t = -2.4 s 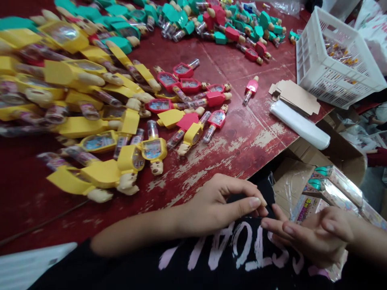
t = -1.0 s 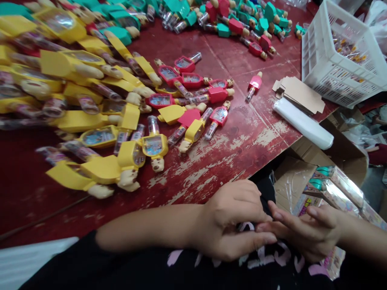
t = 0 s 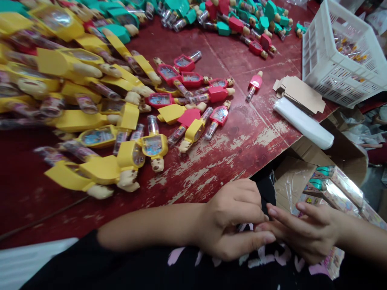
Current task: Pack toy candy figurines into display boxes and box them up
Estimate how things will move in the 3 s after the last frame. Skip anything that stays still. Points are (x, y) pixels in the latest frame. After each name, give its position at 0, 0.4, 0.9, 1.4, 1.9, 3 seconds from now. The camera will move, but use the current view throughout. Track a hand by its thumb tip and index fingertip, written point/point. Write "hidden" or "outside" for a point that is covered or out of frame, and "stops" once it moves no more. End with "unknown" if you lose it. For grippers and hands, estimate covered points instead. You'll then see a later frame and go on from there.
left hand: (272, 240)/(261, 239) (272, 238)/(261, 236) (276, 209)/(251, 215) (264, 188)/(237, 201) (260, 189)/(231, 201) (219, 133)/(259, 141)
right hand: (288, 242)/(259, 228) (285, 240)/(259, 224) (271, 217)/(258, 194) (267, 209)/(250, 189) (263, 210)/(251, 194) (241, 225)/(250, 212)

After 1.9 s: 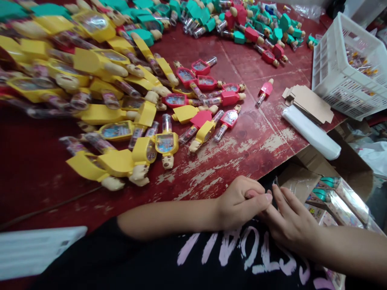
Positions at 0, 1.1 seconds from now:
left hand: (272, 195)/(243, 205) (233, 137)/(271, 148)
right hand: (271, 217)/(258, 199) (250, 229)/(257, 217)

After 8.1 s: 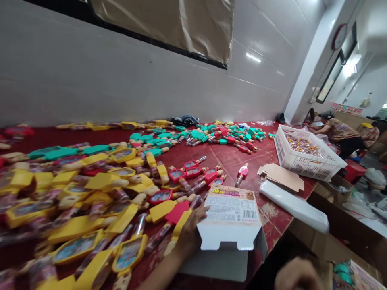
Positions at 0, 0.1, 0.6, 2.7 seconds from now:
empty printed display box: (230, 224) (232, 222) (232, 221) (235, 207)
left hand: (206, 220)/(205, 217) (207, 221)/(208, 217) (221, 239)/(219, 210) (237, 246)/(239, 233)
right hand: (269, 273)/(265, 239) (265, 264)/(267, 215) (258, 222)/(255, 213) (250, 163)/(251, 164)

